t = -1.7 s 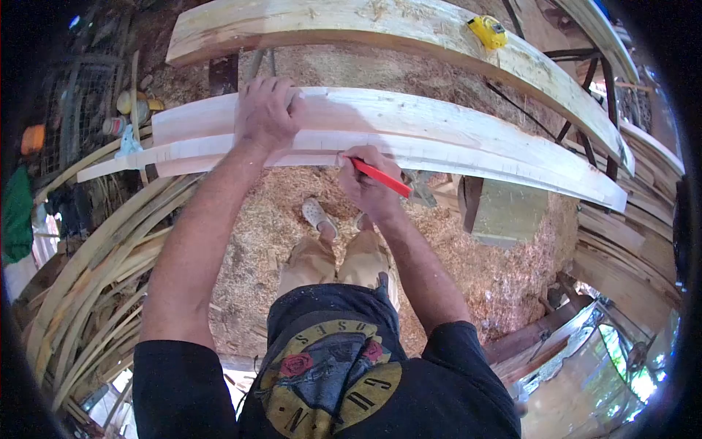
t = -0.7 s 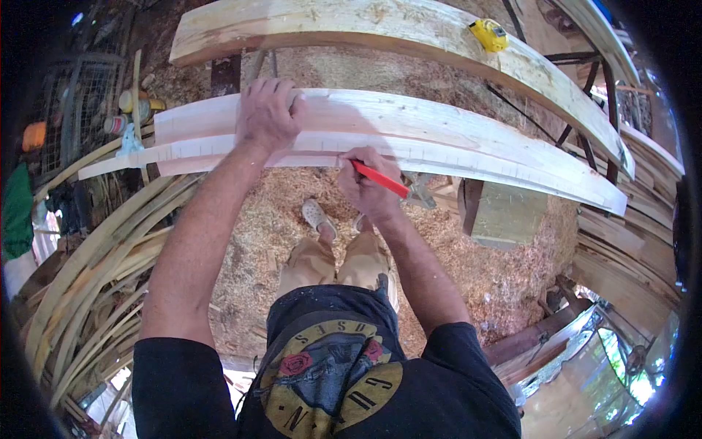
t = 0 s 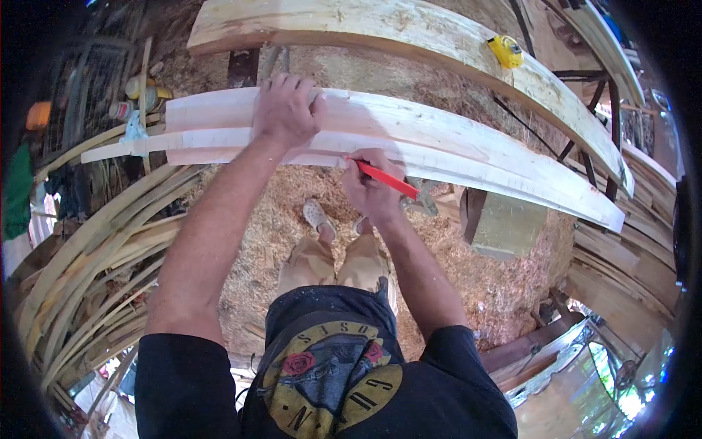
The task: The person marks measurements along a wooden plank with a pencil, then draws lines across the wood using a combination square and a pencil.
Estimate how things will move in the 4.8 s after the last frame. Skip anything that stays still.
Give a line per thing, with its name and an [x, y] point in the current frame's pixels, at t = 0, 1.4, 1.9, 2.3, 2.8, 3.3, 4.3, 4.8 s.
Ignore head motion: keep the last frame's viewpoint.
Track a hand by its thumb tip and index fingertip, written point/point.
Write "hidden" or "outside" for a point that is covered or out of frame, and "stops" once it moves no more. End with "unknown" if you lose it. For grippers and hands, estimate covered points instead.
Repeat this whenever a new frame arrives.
red carpenter pencil: [387, 180] [382, 176] [425, 158] [387, 125] [381, 102] [375, 89] [420, 81] [409, 79]
thin wooden strip with pencil marks: [360, 144] [356, 142] [356, 147] [324, 136] [316, 118] [312, 105] [334, 73] [322, 75]
left hand: [319, 96]/[311, 85] [320, 96]/[312, 85] [321, 104]/[310, 92] [319, 106]/[314, 85] [305, 278]/[299, 272] [337, 319]/[340, 320] [314, 319]/[327, 315] [255, 316]/[254, 313]
right hand: [347, 160]/[355, 156] [346, 160]/[351, 160] [403, 119]/[402, 106] [382, 104]/[385, 87] [376, 93]/[375, 71] [370, 86]/[372, 66] [398, 79]/[400, 62] [401, 81]/[394, 71]

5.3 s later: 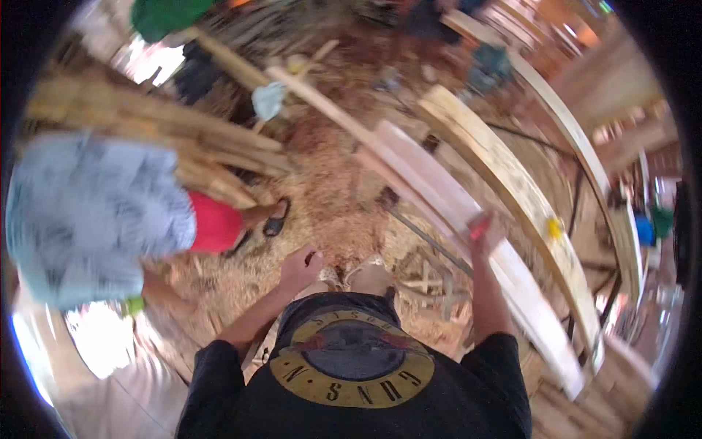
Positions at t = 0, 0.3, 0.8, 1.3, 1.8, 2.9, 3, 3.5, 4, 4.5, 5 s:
red carpenter pencil: [478, 230] [474, 229] [476, 230] [478, 232] [510, 251] [454, 248] [455, 248] [453, 247] [452, 247] [458, 252] [449, 243]
thin wooden strip with pencil marks: [452, 216] [448, 220] [455, 226] [450, 216] [460, 230] [465, 243] stops
left hand: [320, 255]/[318, 256] [448, 283]/[461, 276] [494, 289]/[520, 283] [397, 155]/[410, 135] [405, 168]/[422, 148] stops
right hand: [485, 216]/[487, 216] [481, 220]/[487, 211] [481, 218]/[489, 210] [481, 220]/[491, 211] [514, 229]/[516, 223] [449, 227]/[453, 227] [450, 227]/[454, 227] [447, 227]/[453, 228] [448, 227]/[452, 228] [450, 231]/[451, 231] [443, 221]/[447, 222]

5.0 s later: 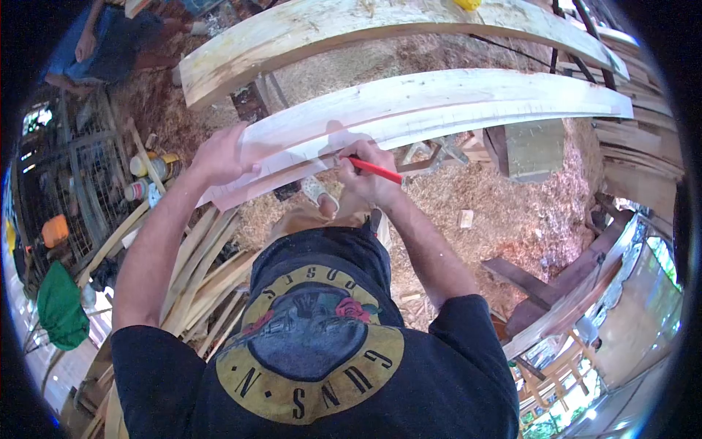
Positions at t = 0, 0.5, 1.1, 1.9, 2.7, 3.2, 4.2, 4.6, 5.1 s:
red carpenter pencil: [375, 170] [372, 170] [371, 169] [371, 172] [348, 175] [347, 175] [347, 174] [352, 175] [334, 179]
thin wooden strip with pencil marks: [389, 127] [389, 128] [388, 128] [385, 128] [369, 135] [368, 136] [368, 136] [367, 136] [362, 137]
right hand: [342, 161]/[346, 156] [340, 161]/[345, 156] [340, 159]/[345, 156] [336, 164]/[339, 158] [317, 169]/[318, 161] [317, 167]/[318, 161] [317, 167]/[317, 162] [317, 171]/[318, 165] [302, 171]/[305, 165]

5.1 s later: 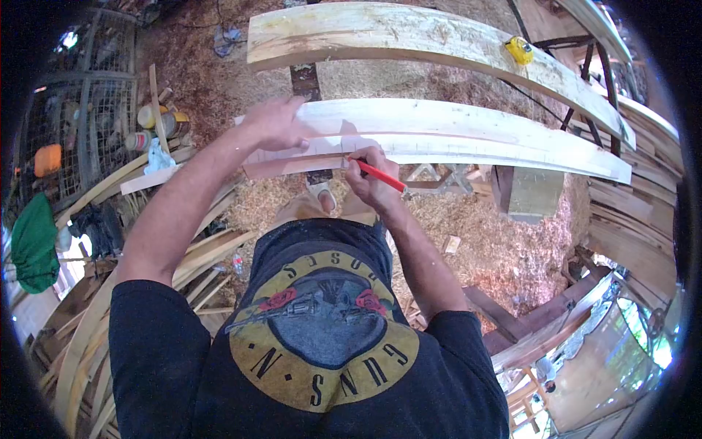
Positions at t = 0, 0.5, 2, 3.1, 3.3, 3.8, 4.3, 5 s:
red carpenter pencil: [380, 176] [377, 175] [363, 177] [350, 175] [350, 175] [349, 175] [355, 175] [338, 175]
thin wooden strip with pencil marks: [410, 146] [411, 146] [404, 146] [401, 147] [402, 147] [402, 147] [399, 145] [394, 145]
right hand: [350, 160]/[355, 156] [350, 161]/[354, 157] [331, 165]/[335, 160] [322, 162]/[325, 159] [321, 164]/[324, 160] [321, 164]/[326, 156] [322, 165]/[324, 159] [310, 164]/[312, 158]

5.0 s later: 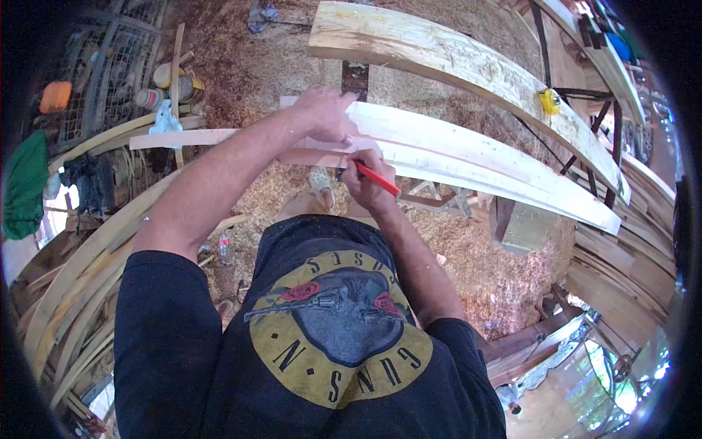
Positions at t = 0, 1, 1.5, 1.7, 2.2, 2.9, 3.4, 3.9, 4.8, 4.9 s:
red carpenter pencil: [376, 179] [375, 178] [386, 178] [379, 182] [351, 176] [348, 175] [348, 175] [348, 174] [460, 232] [456, 234]
thin wooden strip with pencil marks: [430, 162] [428, 163] [428, 163] [427, 162] [419, 160] [421, 159] [421, 159] [422, 159] [427, 163] [461, 170]
left hand: [347, 142]/[350, 96] [346, 144]/[350, 97] [345, 143]/[349, 97] [345, 143]/[349, 97] [348, 142]/[347, 99] [348, 143]/[345, 101] [347, 143]/[347, 101] [349, 143]/[346, 100] [277, 137]/[269, 104] [265, 148]/[254, 122]
right hand: [350, 162]/[354, 156] [349, 162]/[352, 158] [354, 165]/[356, 163] [348, 168]/[351, 165] [325, 160]/[326, 154] [323, 162]/[326, 154] [321, 162]/[325, 155] [322, 161]/[324, 154] [444, 220]/[438, 220] [445, 227]/[439, 224]

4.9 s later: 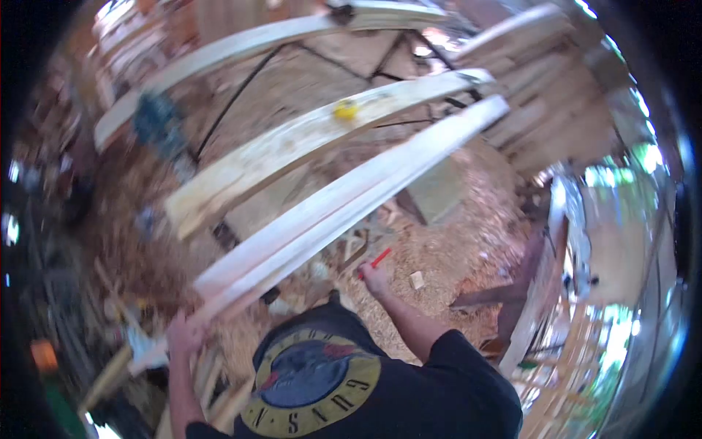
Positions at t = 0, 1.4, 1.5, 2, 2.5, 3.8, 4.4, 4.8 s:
red carpenter pencil: [376, 261] [381, 265] [382, 266] [398, 308] [419, 324] [467, 343] [445, 364] [437, 371]
thin wooden strip with pencil marks: [324, 228] [353, 163] [353, 163] [342, 177] hidden hidden hidden hidden
left hand: [208, 321]/[190, 310] [265, 223]/[252, 212] [267, 222]/[258, 209] [314, 290]/[312, 284] [354, 317]/[346, 313] [466, 285]/[461, 282] [477, 303]/[474, 299] [542, 337]/[533, 340]
right hand: [363, 265]/[360, 267] [366, 272]/[365, 278] [367, 272]/[367, 279] [393, 316]/[392, 319] [418, 331]/[415, 333] [464, 343]/[457, 345] [445, 360]/[433, 363] [437, 367]/[425, 370]

